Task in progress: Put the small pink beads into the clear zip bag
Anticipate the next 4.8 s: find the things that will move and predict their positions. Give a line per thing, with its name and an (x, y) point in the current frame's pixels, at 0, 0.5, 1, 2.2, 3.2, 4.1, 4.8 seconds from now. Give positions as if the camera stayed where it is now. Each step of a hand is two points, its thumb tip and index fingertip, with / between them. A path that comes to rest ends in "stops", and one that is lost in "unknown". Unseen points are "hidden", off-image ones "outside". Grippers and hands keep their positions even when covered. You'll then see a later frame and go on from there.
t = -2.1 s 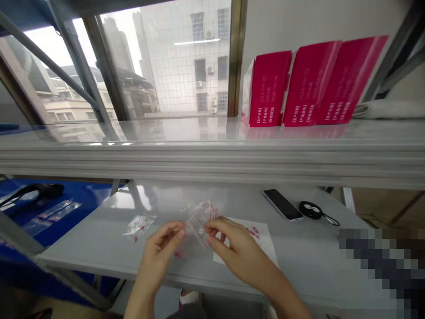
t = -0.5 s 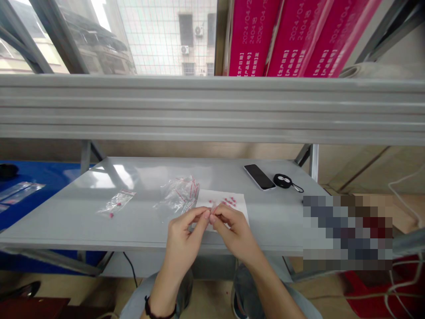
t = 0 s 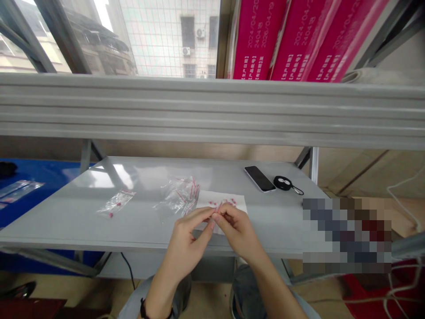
clear zip bag with pink beads: (215, 219) (216, 218) (217, 222) (209, 220) (213, 209) (186, 218) hidden
left hand: (214, 222)/(222, 212) (215, 224)/(222, 211) (220, 232)/(220, 227) (205, 217)/(204, 230) (215, 215)/(217, 235) (194, 210)/(191, 202) unknown
right hand: (214, 214)/(214, 224) (216, 212)/(215, 220) (214, 225)/(223, 232) (215, 221)/(216, 228) (216, 208)/(214, 197) (189, 227)/(185, 218) (211, 209)/(204, 208)

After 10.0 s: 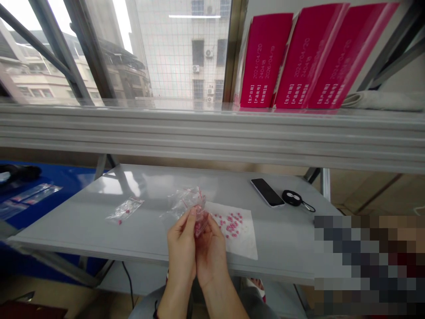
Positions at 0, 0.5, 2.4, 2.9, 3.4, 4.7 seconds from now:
clear zip bag with pink beads: (199, 219) (202, 223) (202, 223) (203, 223) (202, 221) (156, 206)
left hand: (196, 211)/(197, 208) (204, 212)/(202, 207) (205, 218)/(207, 217) (207, 219)/(208, 214) (204, 217)/(204, 213) (161, 204)/(149, 196)

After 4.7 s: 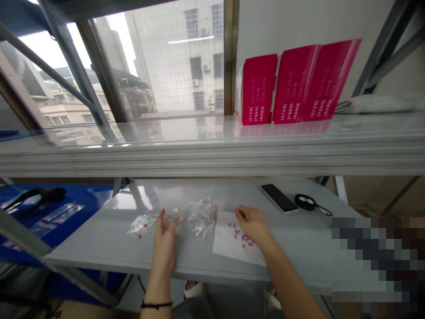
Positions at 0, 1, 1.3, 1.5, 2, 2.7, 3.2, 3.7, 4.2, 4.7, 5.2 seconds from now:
clear zip bag with pink beads: (142, 223) (142, 223) (142, 223) (142, 223) (139, 225) (246, 222) (245, 227) (246, 225) (242, 225) (238, 232) (235, 231)
left hand: (176, 216)/(164, 208) (164, 226)/(156, 216) (156, 231)/(154, 222) (146, 230)/(143, 223) (140, 227)/(141, 225) (237, 225)/(244, 220) (236, 231)/(244, 226) (220, 226)/(222, 211) (240, 230)/(241, 228) (233, 228)/(239, 234) (231, 230)/(234, 238)
right hand: (237, 210)/(241, 221) (238, 215)/(239, 222) (239, 215)/(240, 222) (239, 214)/(239, 222) (242, 209)/(240, 216) (253, 219)/(253, 229) (248, 223)/(246, 229) (248, 221)/(249, 228) (238, 229)/(237, 238) (236, 230)/(242, 240) (237, 229)/(235, 227)

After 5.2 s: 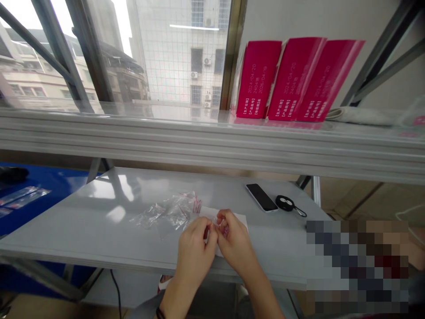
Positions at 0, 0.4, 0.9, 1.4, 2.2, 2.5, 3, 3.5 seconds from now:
clear zip bag with pink beads: (216, 228) (216, 222) (201, 220) (195, 221) (198, 229) (201, 223) (203, 219) (206, 223)
left hand: (212, 226)/(214, 235) (231, 233)/(236, 238) (197, 216)/(195, 203) (193, 217)/(185, 200) (202, 226)/(195, 207) (208, 216)/(196, 202) (215, 214)/(199, 199) (212, 216)/(198, 200)
right hand: (217, 226)/(216, 223) (228, 213)/(230, 214) (255, 198)/(251, 192) (246, 205)/(244, 203) (219, 225)/(210, 220) stops

